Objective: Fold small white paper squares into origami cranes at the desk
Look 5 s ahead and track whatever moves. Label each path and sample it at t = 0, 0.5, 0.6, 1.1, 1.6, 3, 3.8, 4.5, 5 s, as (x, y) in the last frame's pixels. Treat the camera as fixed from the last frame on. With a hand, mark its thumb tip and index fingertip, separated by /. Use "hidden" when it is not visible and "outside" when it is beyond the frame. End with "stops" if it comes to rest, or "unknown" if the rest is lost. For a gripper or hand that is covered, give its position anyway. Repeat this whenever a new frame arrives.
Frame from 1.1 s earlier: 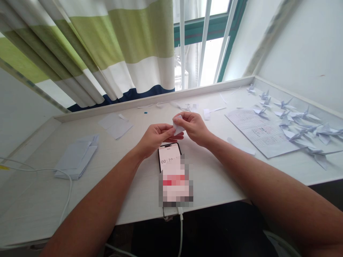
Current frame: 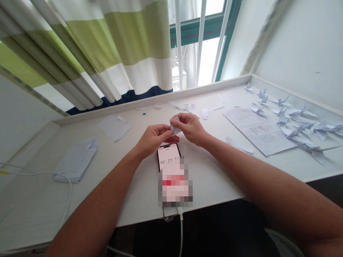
small folded white paper: (175, 126) (165, 120) (165, 120) (165, 122) (166, 122) (171, 127) (174, 125) (168, 117) (170, 118)
left hand: (178, 130)/(176, 132) (167, 120)/(167, 124) (166, 118)/(167, 124) (164, 117)/(167, 124) (166, 118)/(167, 125) (173, 124)/(171, 128) (173, 125)/(174, 131) (167, 119)/(169, 119) (172, 122)/(171, 124)
right hand: (169, 121)/(172, 125) (173, 122)/(166, 121) (172, 123)/(166, 123) (170, 126)/(164, 125) (172, 125)/(168, 120) (170, 119)/(168, 120) (174, 115)/(171, 118) (169, 122)/(168, 123) (170, 117)/(173, 118)

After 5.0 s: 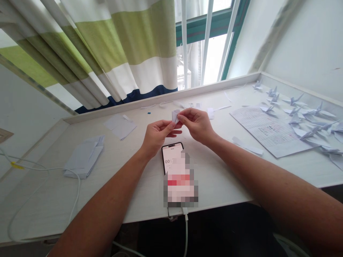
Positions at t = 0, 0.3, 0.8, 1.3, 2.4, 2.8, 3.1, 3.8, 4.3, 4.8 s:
left hand: (178, 121)/(177, 123) (181, 123)/(178, 125) (179, 120)/(178, 125) (181, 121)/(179, 127) (184, 123)/(179, 129) (183, 123)/(179, 129) (183, 122)/(179, 127) (182, 122)/(180, 125) (176, 118)/(182, 124) (183, 123)/(184, 126)
right hand: (176, 116)/(179, 118) (176, 116)/(179, 116) (176, 116)/(178, 114) (176, 115)/(179, 115) (173, 117)/(179, 125) (173, 117)/(178, 127) (176, 113)/(177, 126) (177, 112)/(175, 121) (179, 109)/(178, 123) (178, 110)/(178, 123)

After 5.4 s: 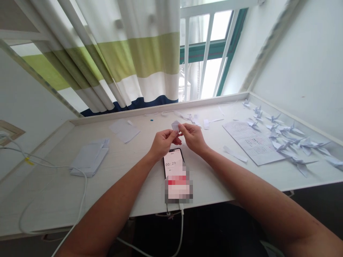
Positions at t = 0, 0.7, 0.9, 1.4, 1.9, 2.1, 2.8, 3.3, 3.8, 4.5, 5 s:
small folded white paper: (176, 126) (173, 127) (173, 130) (173, 135) (174, 133) (173, 134) (174, 134) stops
left hand: (180, 130)/(180, 136) (177, 129)/(176, 134) (174, 127)/(174, 134) (171, 135)/(172, 130) (172, 133)/(173, 131) stops
right hand: (177, 124)/(178, 133) (174, 130)/(175, 129) (173, 131)/(174, 132) (177, 134)/(173, 131) (174, 129)/(177, 131) (173, 130)/(177, 132) stops

